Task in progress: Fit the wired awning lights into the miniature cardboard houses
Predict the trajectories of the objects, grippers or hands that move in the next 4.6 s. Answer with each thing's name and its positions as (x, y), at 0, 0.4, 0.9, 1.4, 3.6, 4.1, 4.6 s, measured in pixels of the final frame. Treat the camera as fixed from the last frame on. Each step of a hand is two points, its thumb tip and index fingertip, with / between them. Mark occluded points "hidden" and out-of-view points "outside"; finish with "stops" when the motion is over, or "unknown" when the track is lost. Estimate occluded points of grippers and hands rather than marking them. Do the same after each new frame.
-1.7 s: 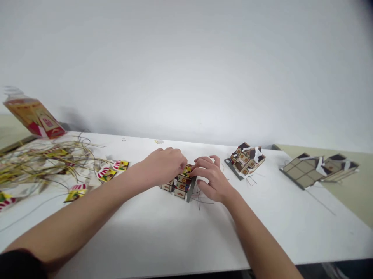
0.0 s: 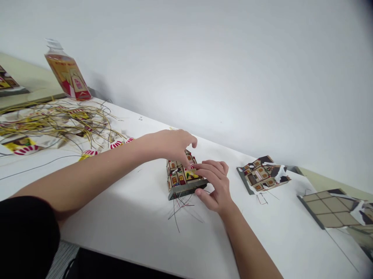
left hand: (191, 168)/(194, 148) (190, 168)/(194, 146) (193, 167)/(194, 146) (184, 178)/(194, 148) unknown
right hand: (196, 188)/(194, 175) (192, 189)/(191, 170) (189, 195)/(192, 179) (184, 192)/(191, 184) (212, 200)/(215, 172) (210, 186)/(214, 169) (211, 177)/(214, 168)

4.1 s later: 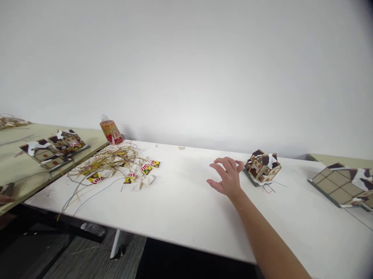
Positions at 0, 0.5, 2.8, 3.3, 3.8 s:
miniature cardboard house: (262, 168) (262, 168) (259, 167) (220, 172) (214, 178)
right hand: (208, 178)/(211, 167) (209, 173)/(212, 166) (255, 157)/(284, 149) (224, 156)/(230, 156) (217, 161)/(231, 159)

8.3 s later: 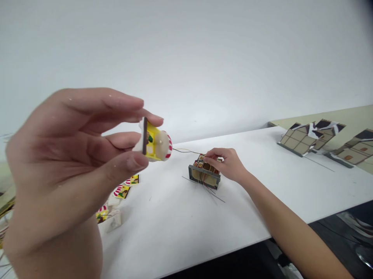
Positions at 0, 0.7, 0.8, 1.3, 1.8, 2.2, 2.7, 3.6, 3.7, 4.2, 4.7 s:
miniature cardboard house: (205, 170) (206, 170) (206, 170) (206, 170) (205, 169) (204, 168) (205, 169) (208, 170) (208, 170) (209, 170) (211, 163)
wired striped awning light: hidden (175, 144) (177, 145) (185, 150) (188, 153) (185, 151) stops
right hand: (206, 159)/(206, 161) (206, 165)/(206, 168) (205, 165)/(206, 169) (208, 163)/(216, 174) (205, 178)/(212, 177) (210, 176)/(212, 175) (214, 177)/(209, 166) (227, 180)/(212, 166) (228, 180)/(213, 166) (230, 180)/(218, 166) (234, 168)/(226, 159)

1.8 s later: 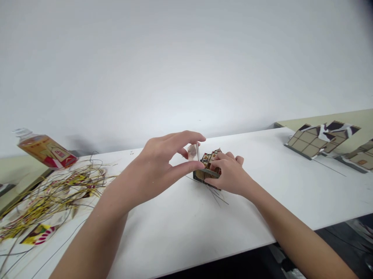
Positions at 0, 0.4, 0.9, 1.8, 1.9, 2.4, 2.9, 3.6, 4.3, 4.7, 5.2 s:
miniature cardboard house: (209, 168) (208, 168) (209, 168) (212, 170) (212, 170) (213, 170) (215, 163) stops
wired striped awning light: (194, 153) (191, 150) (191, 149) (190, 148) (190, 149) (190, 151) (190, 150) (197, 154) (214, 144) (215, 146) (200, 150)
left hand: (201, 163)/(205, 144) (199, 161)/(202, 141) (199, 160)/(202, 140) (198, 160)/(200, 140) (198, 160)/(200, 141) (199, 163)/(202, 142) (198, 164)/(201, 142) (204, 163)/(206, 150) (219, 150)/(212, 139) (221, 141)/(211, 139) (200, 145)/(193, 146)
right hand: (209, 177)/(216, 177) (214, 176)/(216, 175) (218, 177)/(213, 166) (232, 181)/(216, 166) (232, 180)/(218, 166) (235, 181)/(222, 166) (239, 169)/(231, 159) (247, 171)/(240, 161) (245, 172)/(235, 161) (240, 171)/(234, 161) (225, 156)/(224, 156)

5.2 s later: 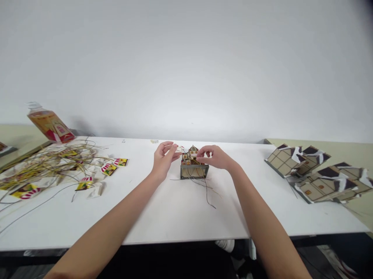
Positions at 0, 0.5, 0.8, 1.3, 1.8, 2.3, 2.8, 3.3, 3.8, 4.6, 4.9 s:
miniature cardboard house: (194, 164) (193, 164) (193, 164) (193, 163) (192, 164) (194, 164) (198, 164) (202, 164) (195, 164) stops
wired striped awning light: (178, 150) (181, 151) (180, 151) (180, 151) (180, 151) (181, 152) (183, 153) (185, 155) (184, 153) (187, 157) (188, 158)
left hand: (177, 145)/(173, 144) (179, 146)/(176, 145) (178, 146)/(175, 144) (178, 146)/(175, 145) (178, 146)/(175, 145) (179, 147)/(176, 145) (183, 151)/(180, 148) (186, 154)/(183, 150) (184, 151)/(180, 148) (191, 159)/(187, 153) (193, 162)/(190, 156)
right hand: (198, 159)/(199, 159) (195, 162)/(196, 163) (199, 169)/(195, 157) (204, 168)/(198, 144) (204, 171)/(196, 145) (212, 167)/(199, 147) (221, 168)/(206, 150) (226, 166)/(215, 156) (217, 169)/(205, 154) (233, 166)/(227, 163) (238, 164)/(231, 157)

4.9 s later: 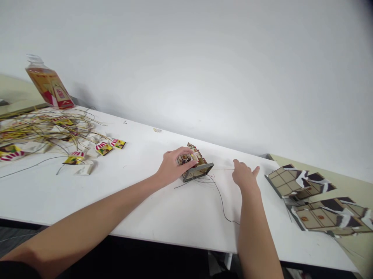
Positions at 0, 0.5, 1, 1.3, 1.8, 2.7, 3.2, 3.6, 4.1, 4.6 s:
left hand: (197, 161)/(194, 154) (198, 161)/(194, 155) (196, 163)/(194, 156) (196, 165)/(195, 157) (200, 165)/(196, 158) (191, 161)/(196, 161) (190, 161)/(196, 159) (190, 161)/(196, 157) (196, 166)/(198, 160) (196, 174)/(199, 166)
right hand: (240, 173)/(233, 165) (210, 167)/(209, 155) (195, 163)/(194, 162) (196, 164)/(194, 163) (197, 168)/(196, 167) (205, 163)/(203, 164) (209, 160)/(205, 160) (209, 161)/(205, 161) (207, 164)/(203, 163) (201, 170)/(203, 162)

